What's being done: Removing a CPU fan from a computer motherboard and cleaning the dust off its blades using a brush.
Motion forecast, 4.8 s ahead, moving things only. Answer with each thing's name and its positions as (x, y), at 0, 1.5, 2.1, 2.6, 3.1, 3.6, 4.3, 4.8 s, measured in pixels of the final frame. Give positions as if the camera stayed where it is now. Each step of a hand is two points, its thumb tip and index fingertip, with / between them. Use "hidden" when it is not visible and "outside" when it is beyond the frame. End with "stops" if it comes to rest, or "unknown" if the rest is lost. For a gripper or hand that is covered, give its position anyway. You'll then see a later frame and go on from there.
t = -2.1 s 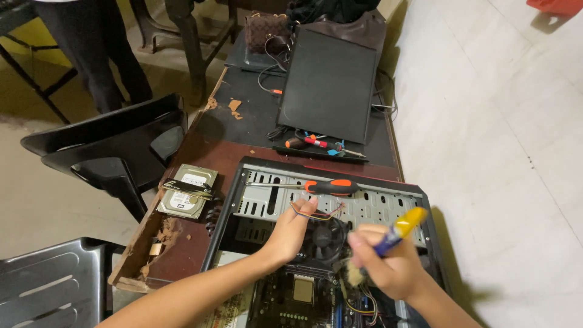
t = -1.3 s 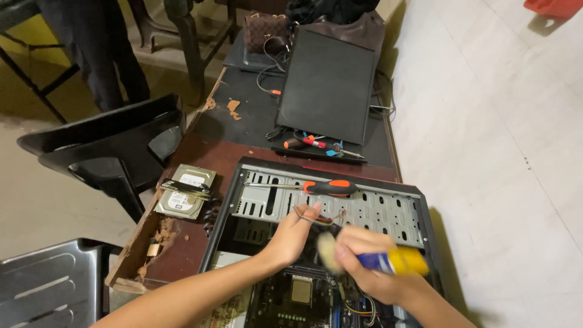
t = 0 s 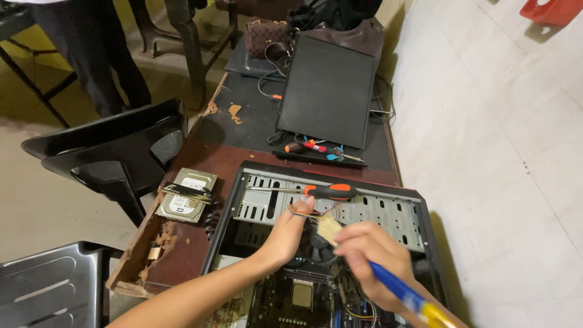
blue and yellow paintbrush: (383, 276) (417, 263) (398, 271) (415, 262) (381, 268) (368, 281) (403, 264) (393, 271)
left hand: (311, 201)/(311, 219) (314, 205)/(323, 217) (316, 207)/(315, 225) (315, 206)/(323, 218) (311, 203)/(313, 222) (315, 205)/(316, 226) (314, 205)/(316, 224) (316, 208)/(308, 227)
right hand: (353, 252)/(337, 254) (376, 242)/(362, 262) (353, 257)/(354, 275) (378, 231)/(363, 252) (339, 256)/(341, 284) (336, 259)/(345, 264) (361, 244)/(346, 263) (349, 256)/(344, 277)

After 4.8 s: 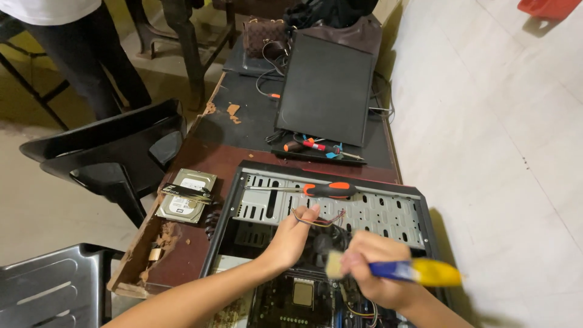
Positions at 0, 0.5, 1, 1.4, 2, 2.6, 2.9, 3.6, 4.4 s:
blue and yellow paintbrush: (392, 270) (403, 274) (382, 262) (398, 262) (384, 270) (385, 269) (382, 271) (400, 271) (373, 260)
left hand: (315, 207)/(307, 226) (314, 208)/(321, 219) (317, 208)/(307, 229) (315, 207)/(303, 227) (315, 208)/(316, 225) (313, 207)/(318, 223) (312, 205)/(322, 215) (315, 206)/(309, 227) (317, 209)/(314, 229)
right hand: (348, 255)/(343, 276) (361, 251)/(344, 258) (344, 247)/(346, 279) (356, 249)/(358, 280) (349, 249)/(338, 259) (341, 248)/(341, 262) (343, 250)/(341, 267) (360, 253)/(359, 281) (331, 254)/(325, 265)

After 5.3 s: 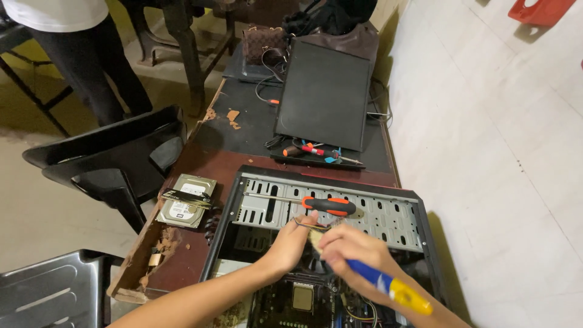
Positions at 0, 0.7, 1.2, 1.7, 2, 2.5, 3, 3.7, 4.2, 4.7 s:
blue and yellow paintbrush: (369, 273) (371, 276) (365, 287) (368, 283) (378, 270) (381, 270) (397, 267) (406, 279) (394, 270) (379, 269)
right hand: (331, 260)/(326, 262) (330, 264)/(331, 279) (325, 275)/(327, 285) (327, 273)/(333, 281) (343, 251)/(335, 253) (345, 254)/(339, 254) (353, 253)/(340, 260) (360, 254)/(348, 274) (351, 252)/(350, 280) (343, 256)/(348, 292)

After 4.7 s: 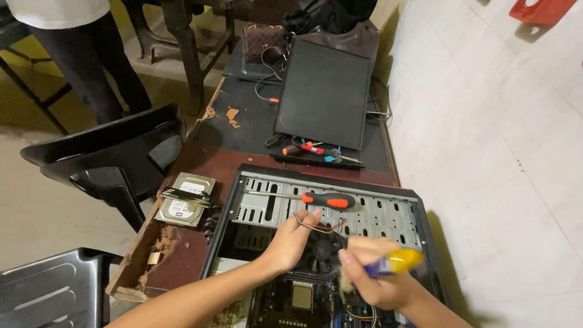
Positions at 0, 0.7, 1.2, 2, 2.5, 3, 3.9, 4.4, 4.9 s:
blue and yellow paintbrush: (380, 268) (409, 266) (385, 264) (389, 272) (384, 262) (406, 276) (401, 269) (377, 272) (376, 262)
left hand: (317, 211)/(310, 232) (316, 211)/(307, 231) (316, 209)/(309, 230) (317, 213)/(314, 233) (314, 209)/(314, 229) (312, 208)/(321, 219) (313, 207)/(321, 221) (317, 211)/(311, 230) (316, 208)/(321, 226)
right hand: (344, 255)/(348, 291) (364, 244)/(351, 262) (345, 254)/(348, 289) (346, 247)/(334, 255) (344, 243)/(332, 253) (363, 249)/(345, 261) (356, 256)/(350, 287) (340, 260)/(344, 285) (340, 250)/(343, 272)

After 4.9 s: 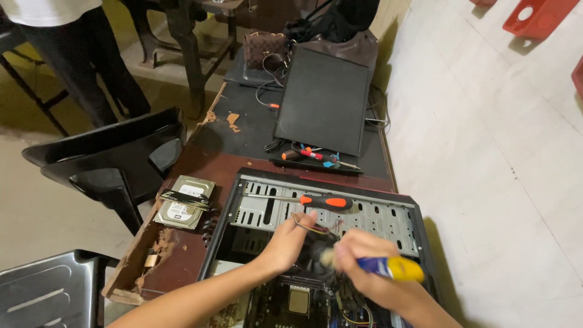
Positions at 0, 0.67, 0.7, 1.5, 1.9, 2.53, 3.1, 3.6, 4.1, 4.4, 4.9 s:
blue and yellow paintbrush: (373, 265) (379, 267) (384, 262) (339, 302) (359, 293) (340, 307) (355, 297) (362, 286) (369, 278) (367, 290) (378, 270)
black CPU fan with wires: (318, 251) (318, 251) (320, 251) (318, 221) (312, 212) (312, 215) (309, 212) (308, 210) stops
left hand: (314, 211)/(319, 230) (313, 211)/(309, 233) (313, 211)/(308, 233) (294, 194)/(328, 206) (298, 195)/(321, 208) (300, 197)/(310, 201) (294, 193)/(315, 204) (290, 192)/(310, 204) (290, 193)/(312, 203) (289, 192)/(310, 204) (288, 191)/(314, 199)
right hand: (337, 252)/(341, 274) (340, 253)/(345, 279) (342, 254)/(353, 287) (304, 317)/(312, 290) (319, 303)/(328, 268) (308, 292)/(313, 286) (308, 281)/(319, 279) (323, 269)/(321, 266) (334, 264)/(327, 257) (335, 283)/(327, 275) (346, 236)/(351, 238)

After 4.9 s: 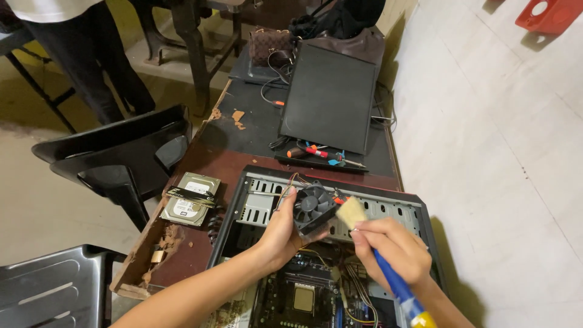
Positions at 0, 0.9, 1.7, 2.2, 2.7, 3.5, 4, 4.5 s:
blue and yellow paintbrush: (387, 271) (356, 306) (395, 274) (397, 267) (401, 261) (367, 294) (375, 290) (383, 272)
left hand: (295, 190)/(321, 198) (298, 191)/(321, 206) (298, 192)/(321, 199) (293, 192)/(311, 196) (295, 192)/(310, 194) (297, 192)/(314, 206) (291, 190)/(310, 202) (291, 192)/(313, 196)
right hand: (355, 236)/(359, 238) (313, 291)/(317, 284) (370, 238)/(369, 241) (370, 226)/(374, 227) (366, 225)/(363, 229) (334, 280)/(327, 267) (344, 273)/(335, 267) (355, 250)/(348, 242)

